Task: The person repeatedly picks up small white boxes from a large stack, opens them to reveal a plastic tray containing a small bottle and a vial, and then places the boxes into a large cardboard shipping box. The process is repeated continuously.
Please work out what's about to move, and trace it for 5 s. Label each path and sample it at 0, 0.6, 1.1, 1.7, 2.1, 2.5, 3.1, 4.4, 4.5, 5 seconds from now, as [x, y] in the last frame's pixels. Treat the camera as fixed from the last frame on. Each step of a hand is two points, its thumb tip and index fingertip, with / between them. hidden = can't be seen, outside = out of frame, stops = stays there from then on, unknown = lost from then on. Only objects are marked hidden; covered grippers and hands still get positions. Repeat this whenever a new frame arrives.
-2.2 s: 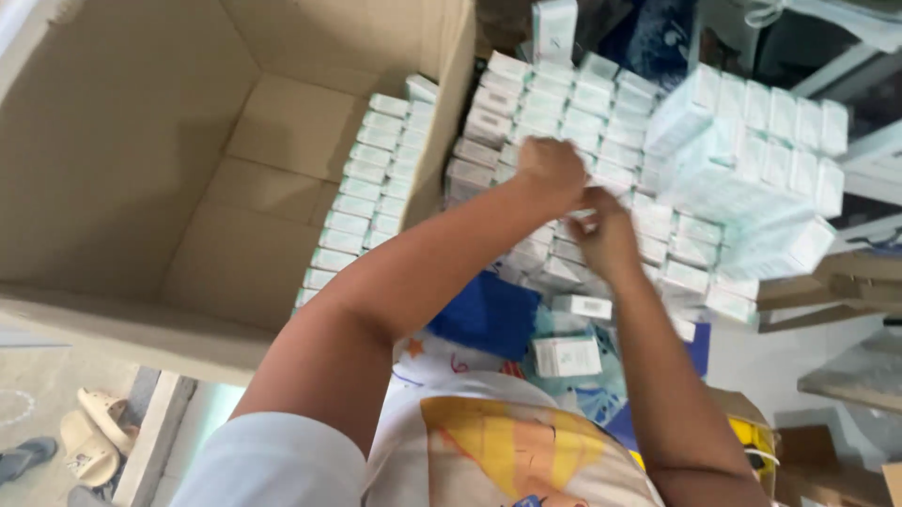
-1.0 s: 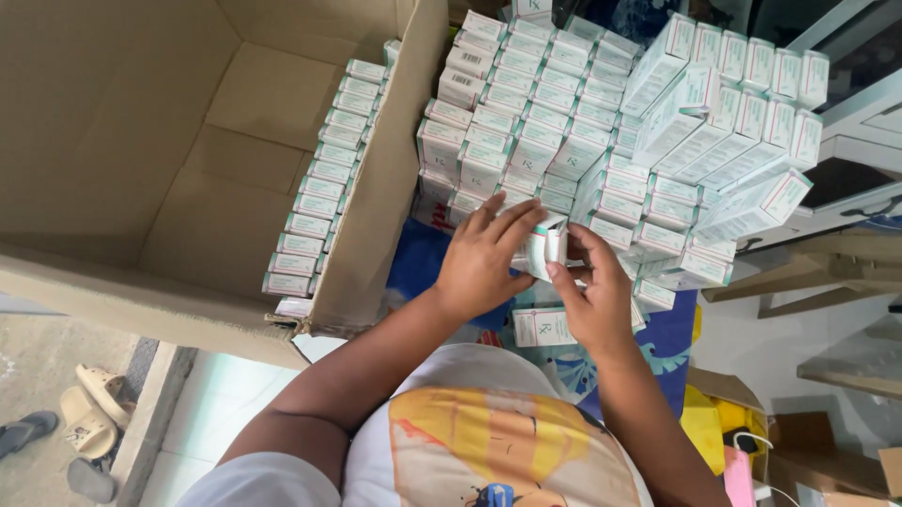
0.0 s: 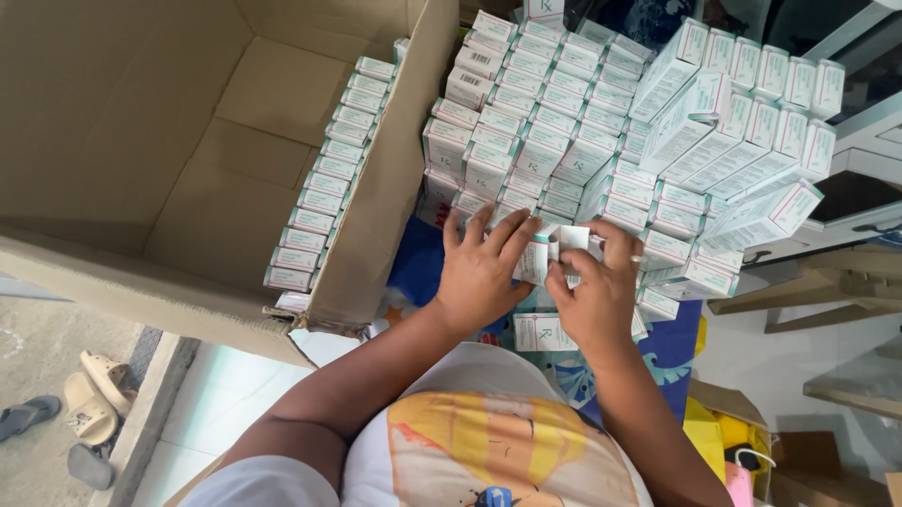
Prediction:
plastic tray with bottle and vial: hidden [578, 243] [567, 248] [585, 243] [604, 244] [588, 243] [591, 241] [567, 245] stops
folded paper leaflet: hidden [574, 251] [634, 238] [659, 235] [678, 238] [668, 235] [665, 236] [582, 260] [573, 257] [562, 253]
left hand: [524, 280]/[539, 218] [522, 279]/[521, 216] [518, 281]/[517, 216] [515, 277]/[511, 214] [509, 283]/[505, 221] [517, 288]/[511, 220] [521, 290]/[516, 223] [513, 285]/[509, 222] [515, 285]/[510, 223] [518, 286]/[517, 223]
right hand: [553, 268]/[561, 260] [608, 249]/[617, 232] [634, 241]/[657, 217] [621, 241]/[622, 256] [650, 240]/[650, 263] [630, 237]/[635, 259] [632, 236]/[629, 261] [575, 256]/[611, 220] [564, 254]/[600, 219] [545, 262]/[594, 198]

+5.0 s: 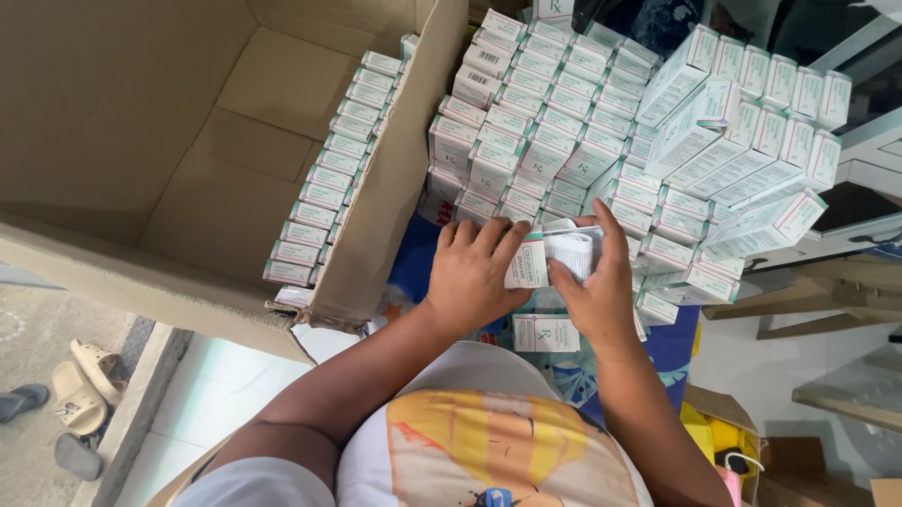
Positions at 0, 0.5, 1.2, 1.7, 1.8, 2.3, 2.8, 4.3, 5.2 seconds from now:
small white medicine box: [524, 262] [529, 265] [531, 265] [531, 265] [532, 264] [529, 263] [531, 264] [249, 211] [251, 263]
left hand: [523, 287]/[524, 224] [525, 290]/[528, 227] [536, 290]/[527, 224] [537, 292]/[529, 221] [539, 293]/[533, 221] [544, 297]/[523, 219] [537, 292]/[525, 219] [275, 171]/[274, 156] [345, 132]/[339, 132]
right hand: [551, 263]/[602, 200] [560, 260]/[578, 234] [564, 262]/[586, 238] [605, 268]/[615, 235] [600, 261]/[600, 238] [557, 276]/[569, 238] [557, 268]/[557, 237] [287, 220]/[265, 190] [362, 125]/[355, 125]

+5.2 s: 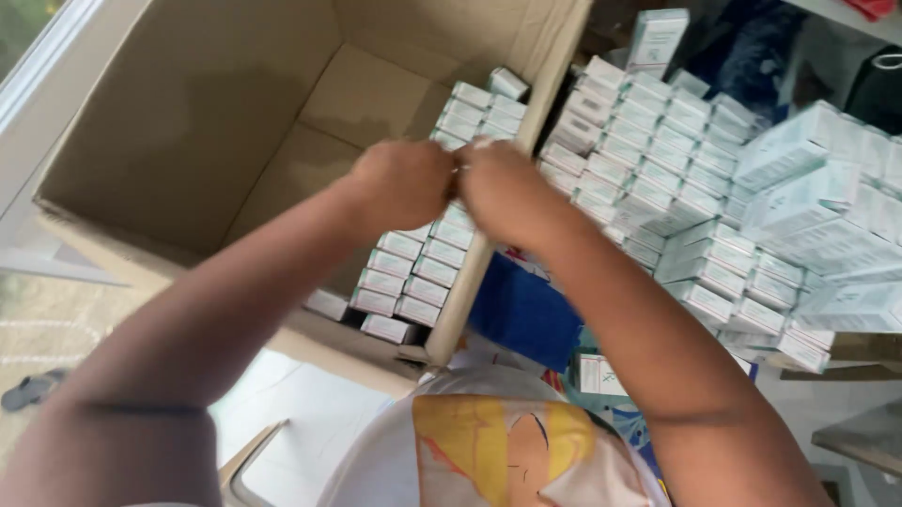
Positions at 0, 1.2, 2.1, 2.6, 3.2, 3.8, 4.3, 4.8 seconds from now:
small white medicine box: hidden [605, 279] [627, 299] [616, 305] [614, 307] [613, 307] [617, 315] [627, 322]
folded paper leaflet: hidden hidden hidden hidden hidden [669, 301] [678, 309] [705, 325]
left hand: [449, 190]/[438, 186] [613, 309]/[602, 247] [618, 327]/[631, 267] [612, 330]/[644, 281] [611, 332]/[648, 286] [615, 331]/[633, 275] [622, 344]/[631, 281] [637, 354]/[634, 287]
right hand: [470, 187]/[459, 184] [625, 297]/[637, 272] [669, 325]/[658, 313] [640, 324]/[646, 315] [641, 322]/[643, 316] [676, 305]/[698, 299] [699, 302]/[710, 291] [694, 324]/[705, 320]

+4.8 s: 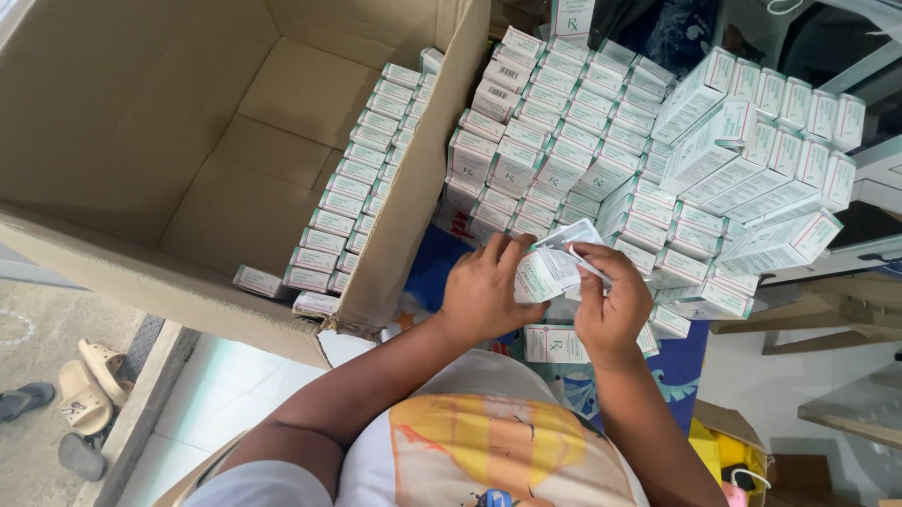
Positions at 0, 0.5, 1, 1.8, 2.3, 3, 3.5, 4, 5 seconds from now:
plastic tray with bottle and vial: [572, 238] [569, 230] [567, 237] [629, 241] [619, 236] [585, 244] [565, 237] hidden hidden
folded paper leaflet: [588, 263] [555, 261] [547, 288] [541, 289] [540, 291] [574, 273] [579, 266] [557, 251] hidden
left hand: [539, 303]/[528, 236] [541, 293]/[519, 224] [533, 298]/[549, 242] [531, 307]/[548, 251] [533, 309]/[548, 254] [539, 301]/[538, 249] [537, 301]/[536, 225] [539, 299]/[530, 223] [529, 295]/[532, 236]
right hand: [579, 264]/[587, 258] [541, 283]/[550, 266] [583, 256]/[599, 244] [682, 234]/[663, 234] [663, 232]/[647, 228] [603, 240]/[601, 250] [602, 248]/[584, 248] [560, 264]/[565, 259] [538, 282]/[551, 253]

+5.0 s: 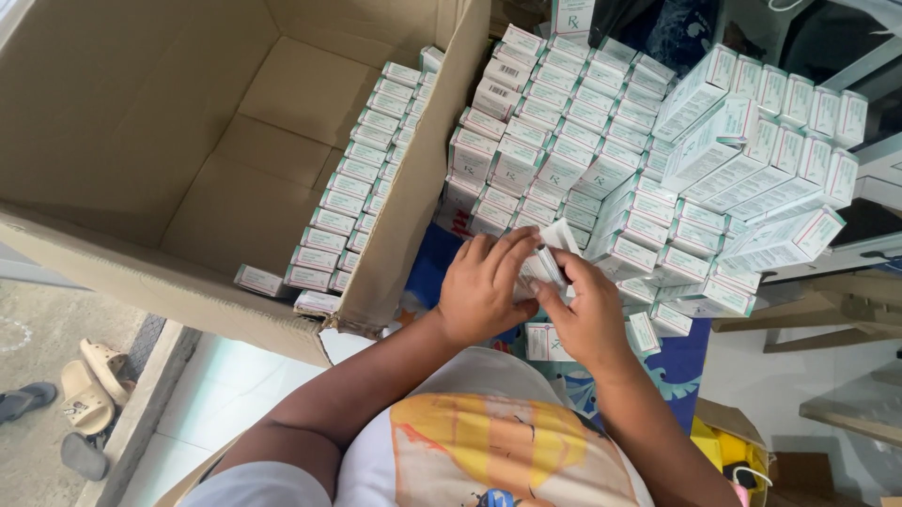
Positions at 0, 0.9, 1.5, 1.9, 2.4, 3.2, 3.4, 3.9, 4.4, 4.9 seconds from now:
small white medicine box: [534, 265] [538, 256] [543, 264] [544, 264] [544, 265] [494, 242] [464, 233] [277, 28] outside [426, 85]
left hand: [529, 293]/[533, 232] [541, 279]/[531, 216] [543, 291]/[545, 219] [541, 291]/[547, 220] [546, 294]/[541, 218] [522, 273]/[492, 190] [496, 266]/[461, 174] [340, 58]/outside [396, 1]/outside [439, 108]/[439, 90]
right hand: [538, 279]/[551, 250] [536, 275]/[551, 233] [566, 253]/[567, 237] [567, 248]/[567, 238] [560, 245]/[565, 238] [539, 245]/[529, 218] [502, 247]/[501, 206] [393, 78]/[374, 0] outside [460, 107]/[456, 82]

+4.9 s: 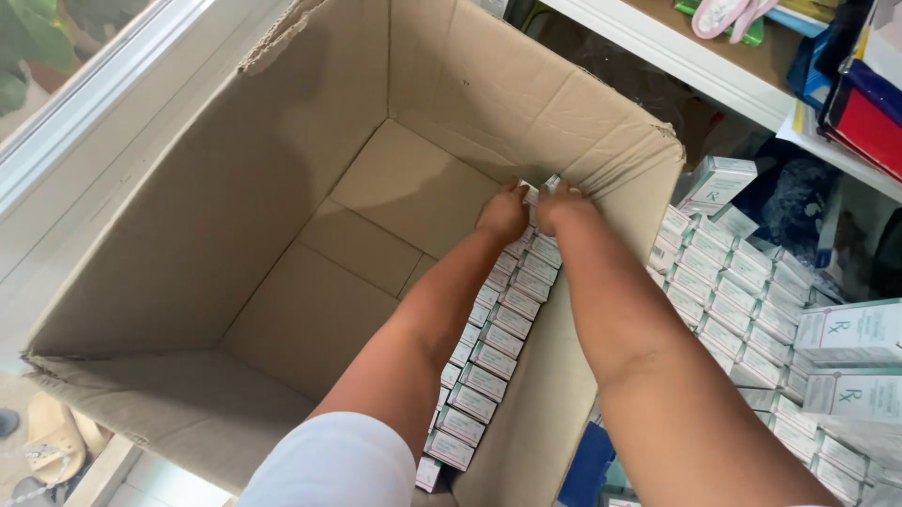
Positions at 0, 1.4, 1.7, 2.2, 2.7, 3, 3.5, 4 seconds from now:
small white medicine box: [531, 199] [632, 270] stops
small white medicine box: hidden hidden [667, 332] [714, 409] outside outside outside outside
left hand: [523, 206]/[525, 186] [739, 375]/[737, 360] [628, 323]/[624, 303] [645, 388]/[668, 341] outside/[720, 464] outside/[744, 476] outside/[759, 499] outside/[745, 487]
right hand: [549, 214]/[546, 182] [735, 372]/[738, 368] [627, 353]/[650, 317] [650, 363]/[684, 351] outside [754, 506]/[799, 484] outside/[780, 487] outside

